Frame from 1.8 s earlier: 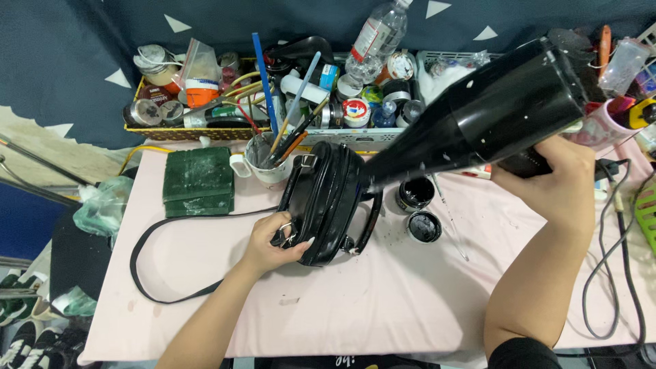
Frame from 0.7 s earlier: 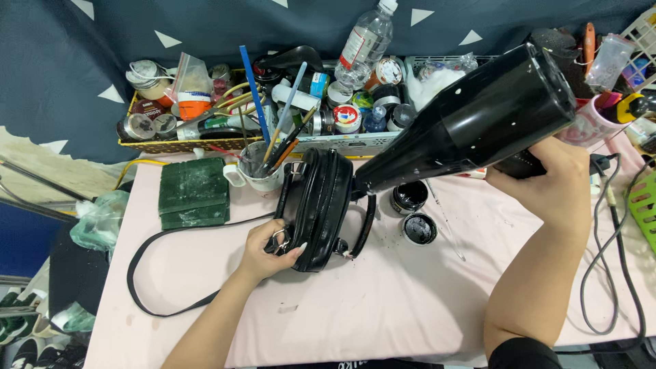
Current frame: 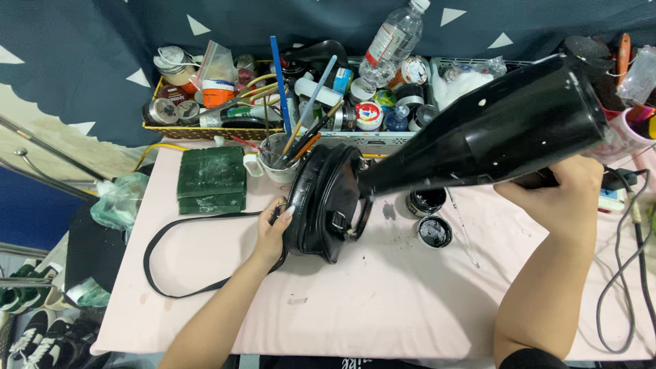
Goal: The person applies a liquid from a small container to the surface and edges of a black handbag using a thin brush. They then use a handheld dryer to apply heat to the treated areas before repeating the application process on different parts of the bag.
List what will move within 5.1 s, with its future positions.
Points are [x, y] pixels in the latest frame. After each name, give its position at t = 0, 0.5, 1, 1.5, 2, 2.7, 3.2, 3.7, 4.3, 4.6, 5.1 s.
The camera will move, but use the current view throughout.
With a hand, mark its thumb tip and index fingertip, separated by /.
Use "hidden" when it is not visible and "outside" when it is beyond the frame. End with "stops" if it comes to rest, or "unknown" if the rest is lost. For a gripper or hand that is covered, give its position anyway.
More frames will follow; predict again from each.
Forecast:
black handbag: [325, 201] [335, 207] stops
black hair dryer: [502, 131] [503, 140] [500, 150] [491, 171] [481, 190] [503, 122] [498, 119] [493, 150] [494, 149] [499, 126] [499, 133]
left hand: [291, 212]/[284, 217] [323, 242]/[300, 237] [327, 248]/[305, 240] [325, 241]/[303, 236] [325, 242]/[304, 237] [328, 250]/[306, 241] stops
right hand: [501, 171]/[516, 162] [497, 179]/[518, 169] [497, 189]/[519, 170] [497, 207]/[520, 185] [492, 223]/[515, 201] [509, 173]/[526, 161] [506, 166]/[520, 152] [504, 194]/[519, 181] [511, 195]/[522, 180] [509, 177]/[526, 163] [512, 183]/[524, 167]

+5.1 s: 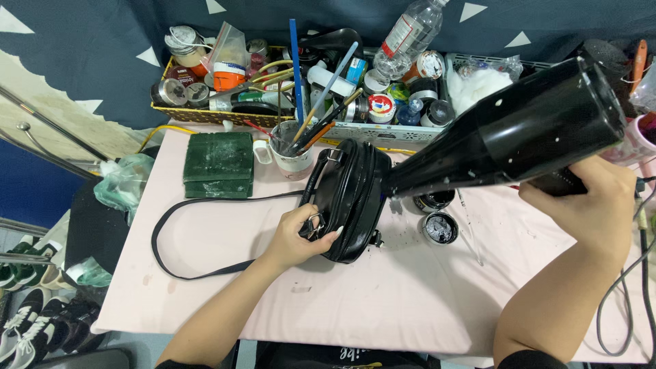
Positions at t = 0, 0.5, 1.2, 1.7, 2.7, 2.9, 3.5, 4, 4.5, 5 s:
black hair dryer: [518, 130] [491, 173] [519, 116] [513, 146] [526, 113] [523, 114] [504, 179] [527, 133] [527, 130] [493, 168]
right hand: [527, 181]/[541, 165] [507, 207]/[521, 191] [523, 167]/[544, 153] [523, 194]/[539, 181] [526, 164]/[546, 153] [526, 165]/[544, 152] [508, 215]/[531, 193] [538, 186]/[553, 174] [535, 181]/[549, 169] [506, 206]/[521, 186]

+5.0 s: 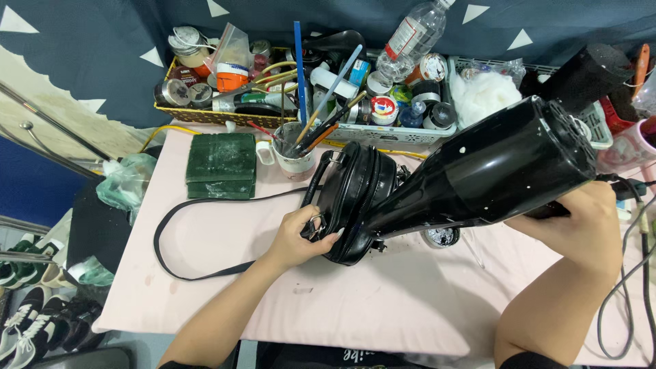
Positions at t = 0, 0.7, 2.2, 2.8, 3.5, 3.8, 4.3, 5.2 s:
black handbag: [353, 202] [353, 205] [353, 201] [353, 203] [350, 201] [355, 201] [371, 211] [372, 208]
black hair dryer: [494, 169] [528, 129] [514, 140] [515, 127] [527, 120] [530, 122] [518, 148] [536, 162]
left hand: [335, 237]/[316, 228] [337, 240]/[316, 231] [337, 235]/[316, 227] [337, 239]/[315, 230] [339, 235]/[318, 222] [352, 237]/[329, 223] [363, 242]/[344, 224] [359, 238]/[340, 223]
right hand: [507, 207]/[521, 187] [532, 178]/[549, 170] [524, 184]/[538, 171] [525, 177]/[542, 165] [533, 173]/[550, 157] [534, 177]/[553, 160] [537, 199]/[550, 177] [546, 210]/[558, 193]

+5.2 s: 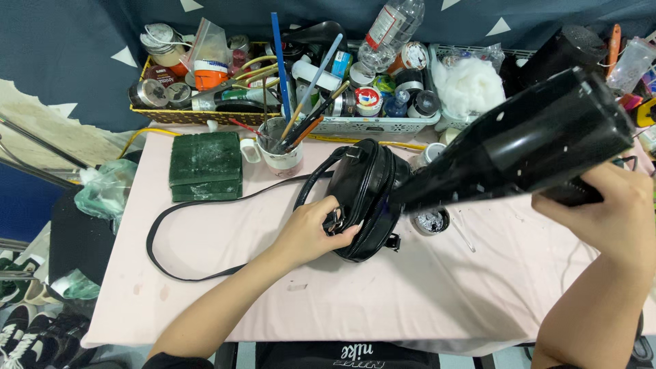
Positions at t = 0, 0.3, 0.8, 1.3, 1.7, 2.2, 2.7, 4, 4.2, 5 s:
black handbag: [367, 200] [366, 200] [366, 202] [355, 195] [363, 196] [359, 194] [346, 193] [347, 196] stops
black hair dryer: [528, 144] [518, 162] [532, 117] [537, 159] [553, 200] [545, 207] [538, 206] stops
thin silver-handled brush: [458, 211] [458, 211] [458, 211] [458, 211] [458, 211] [458, 211] [471, 200] [525, 213] [539, 227] [485, 229]
left hand: [356, 231]/[336, 217] [354, 233]/[334, 218] [355, 235]/[334, 221] [342, 214]/[316, 181] [365, 205]/[342, 171] [372, 201]/[331, 164] [335, 189]/[322, 163] [322, 179]/[327, 157] [326, 180]/[322, 151] [328, 176]/[333, 159]
right hand: [540, 191]/[551, 173] [536, 204]/[545, 183] [539, 173]/[555, 152] [521, 211]/[532, 205] [534, 232]/[542, 233] [538, 237]/[567, 235] [464, 208]/[472, 192] [519, 218]/[514, 213] [511, 219]/[510, 224] [464, 227]/[464, 228]

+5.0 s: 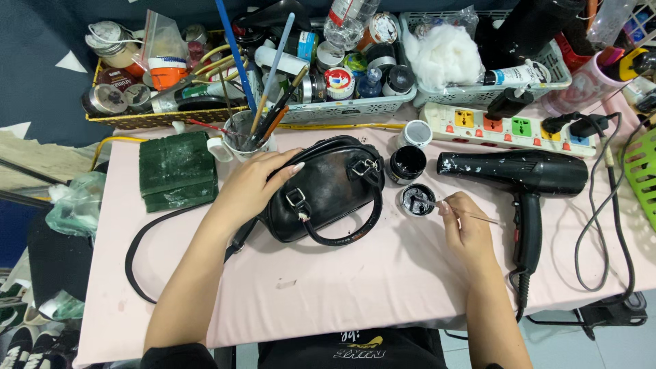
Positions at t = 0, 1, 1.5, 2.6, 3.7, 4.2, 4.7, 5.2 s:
thin silver-handled brush: [458, 211] [407, 261] [391, 248] [384, 240] [375, 244] [384, 240] [391, 238] [379, 236]
right hand: [445, 206]/[445, 207] [380, 246]/[385, 242] [363, 234]/[368, 230] [357, 225]/[364, 226] [353, 237]/[359, 232] [360, 230]/[364, 227] [362, 223]/[371, 225] [357, 227]/[364, 224]

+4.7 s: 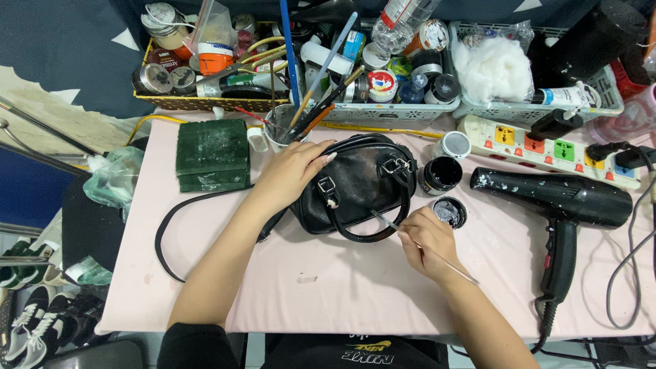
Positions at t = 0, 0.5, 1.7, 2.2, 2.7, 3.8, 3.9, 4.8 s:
thin silver-handled brush: [422, 246] [411, 242] [411, 242] [454, 226] [413, 232] [432, 244] [428, 239] [422, 224]
left hand: [327, 161]/[332, 142] [327, 160]/[333, 140] [328, 161]/[333, 141] [327, 161]/[322, 147] [310, 178]/[289, 153] [313, 189]/[300, 174] [312, 188]/[302, 175] [315, 189]/[305, 178]
right hand: [395, 227]/[406, 230] [390, 230]/[398, 228] [388, 228]/[397, 229] [445, 211]/[446, 219] [406, 223]/[413, 227] [419, 224]/[422, 225] [411, 225]/[418, 226] [413, 211]/[420, 215]

